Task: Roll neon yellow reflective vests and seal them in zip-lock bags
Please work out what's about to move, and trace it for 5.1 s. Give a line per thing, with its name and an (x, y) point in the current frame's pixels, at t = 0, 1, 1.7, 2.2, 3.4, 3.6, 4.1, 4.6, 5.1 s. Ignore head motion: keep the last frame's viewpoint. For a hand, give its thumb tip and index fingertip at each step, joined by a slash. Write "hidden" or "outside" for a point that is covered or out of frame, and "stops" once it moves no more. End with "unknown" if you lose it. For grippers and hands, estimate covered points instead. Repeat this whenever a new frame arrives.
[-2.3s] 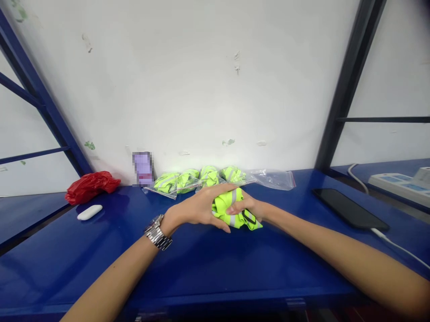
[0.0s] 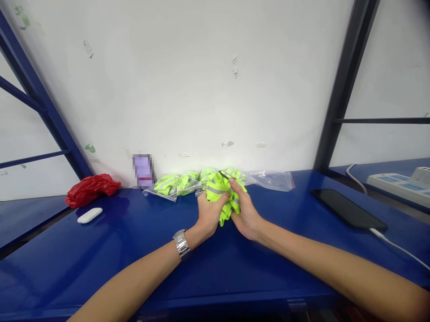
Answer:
neon yellow reflective vest: (222, 194) (230, 191) (234, 190) (231, 192) (238, 207) (238, 207) (237, 209) (226, 189) (223, 188)
left hand: (230, 193)/(224, 187) (232, 209)/(220, 183) (236, 213)/(230, 184) (222, 183)/(230, 181) (233, 202)/(235, 186) (239, 220)/(235, 193) (246, 222)/(233, 204) (227, 197)/(210, 187) (230, 198)/(211, 190)
right hand: (230, 181)/(223, 177) (221, 189)/(222, 186) (225, 191)/(225, 185) unknown

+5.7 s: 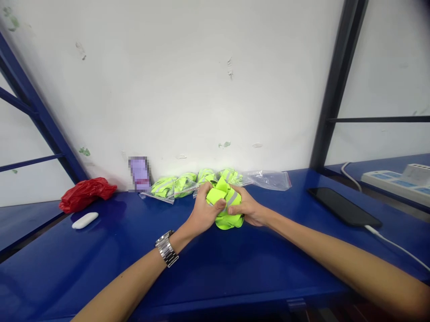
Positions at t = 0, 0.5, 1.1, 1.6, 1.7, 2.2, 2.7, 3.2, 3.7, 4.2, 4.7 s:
neon yellow reflective vest: (225, 204) (225, 206) (247, 166) (261, 155) (263, 155) (240, 177) (233, 188) (228, 202) (224, 201) (223, 200) (227, 208)
clear zip-lock bag: (267, 180) (267, 180) (274, 196) (281, 213) (282, 217) (205, 219) (199, 201) (180, 206) (183, 207) (186, 202) (187, 205)
left hand: (225, 197)/(217, 196) (212, 192)/(214, 193) (239, 186)/(240, 183) unknown
right hand: (226, 213)/(217, 189) (221, 210)/(216, 192) (246, 168)/(247, 158) (261, 154)/(263, 148) (263, 154)/(263, 146) (240, 178)/(240, 168) (237, 191)/(231, 178) (228, 209)/(220, 191) (218, 206)/(218, 184) (216, 207)/(219, 182) (223, 204)/(218, 180)

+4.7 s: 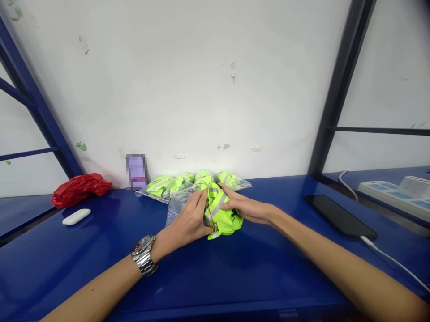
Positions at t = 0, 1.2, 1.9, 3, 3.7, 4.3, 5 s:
neon yellow reflective vest: (222, 212) (222, 217) (218, 226) (219, 220) (221, 224) (215, 216) (216, 224)
clear zip-lock bag: (182, 207) (179, 208) (179, 211) (186, 208) (192, 201) (192, 198) (188, 206)
left hand: (209, 223)/(212, 189) (213, 224)/(216, 192) (202, 224)/(216, 199) (210, 220)/(213, 195) (208, 223)/(216, 197) (206, 216)/(208, 192) (205, 219)/(216, 190)
right hand: (218, 208)/(215, 183) (212, 212)/(213, 200) (205, 221)/(207, 202) (216, 220)/(211, 205) (212, 219)/(211, 203) (217, 195)/(216, 194) (212, 205)/(212, 209)

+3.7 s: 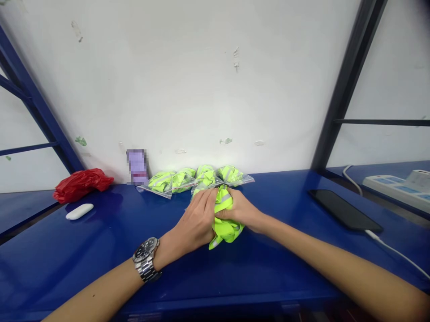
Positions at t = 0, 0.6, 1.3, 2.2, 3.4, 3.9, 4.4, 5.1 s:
neon yellow reflective vest: (226, 219) (220, 211) (221, 219) (226, 229) (223, 204) (215, 209) (219, 212) (218, 212)
clear zip-lock bag: (196, 196) (196, 193) (192, 201) (194, 205) (208, 203) (213, 212) (217, 219) (219, 216)
left hand: (212, 218)/(221, 191) (210, 211)/(212, 186) (209, 214)/(221, 185) (217, 222)/(233, 196) (222, 221)/(226, 189) (220, 220)/(210, 183) (225, 222)/(221, 192) (225, 224)/(219, 186)
right hand: (216, 214)/(215, 198) (222, 189)/(221, 188) (216, 199)/(216, 204) unknown

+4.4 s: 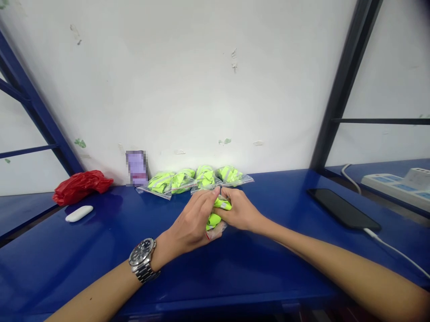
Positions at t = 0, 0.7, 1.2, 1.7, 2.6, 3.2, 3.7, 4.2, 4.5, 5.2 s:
neon yellow reflective vest: (217, 212) (216, 212) (219, 216) (219, 222) (218, 220) (214, 195) (209, 196) (207, 199) (207, 197) (202, 200)
clear zip-lock bag: (215, 218) (216, 215) (219, 218) (219, 225) (218, 226) (214, 193) (209, 192) (207, 195) (207, 194) (202, 196)
left hand: (222, 222)/(218, 192) (223, 223)/(215, 186) (226, 226)/(221, 191) (225, 226)/(227, 198) (225, 228)/(228, 195) (204, 204)/(204, 194) (197, 183)/(192, 181) (196, 182)/(191, 180) (196, 182)/(189, 179) (183, 173)/(178, 177)
right hand: (213, 209)/(223, 206) (221, 205)/(233, 204) (224, 204)/(228, 201) (219, 206)/(225, 206) (212, 225)/(214, 202) (220, 191)/(226, 194) (215, 184)/(201, 181) (206, 208)/(205, 191) (206, 202)/(202, 186) (223, 183)/(221, 181)

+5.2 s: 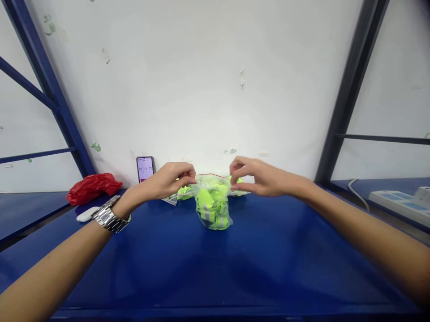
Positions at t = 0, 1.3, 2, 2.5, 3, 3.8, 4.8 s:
neon yellow reflective vest: (214, 206) (219, 222) (224, 224) stops
clear zip-lock bag: (214, 202) (219, 217) (224, 220) (223, 217) (221, 219) (221, 222) (222, 218)
left hand: (197, 180)/(192, 184) (204, 193)/(202, 197) (207, 192)/(208, 199) (206, 192)/(205, 195) (205, 197)/(207, 201) (206, 195)/(206, 201) (199, 193)/(202, 200)
right hand: (234, 191)/(232, 189) (216, 222)/(218, 204) (221, 230)/(239, 221) (222, 221)/(216, 199) (224, 221)/(215, 199) (224, 227)/(222, 215) (236, 225)/(233, 209)

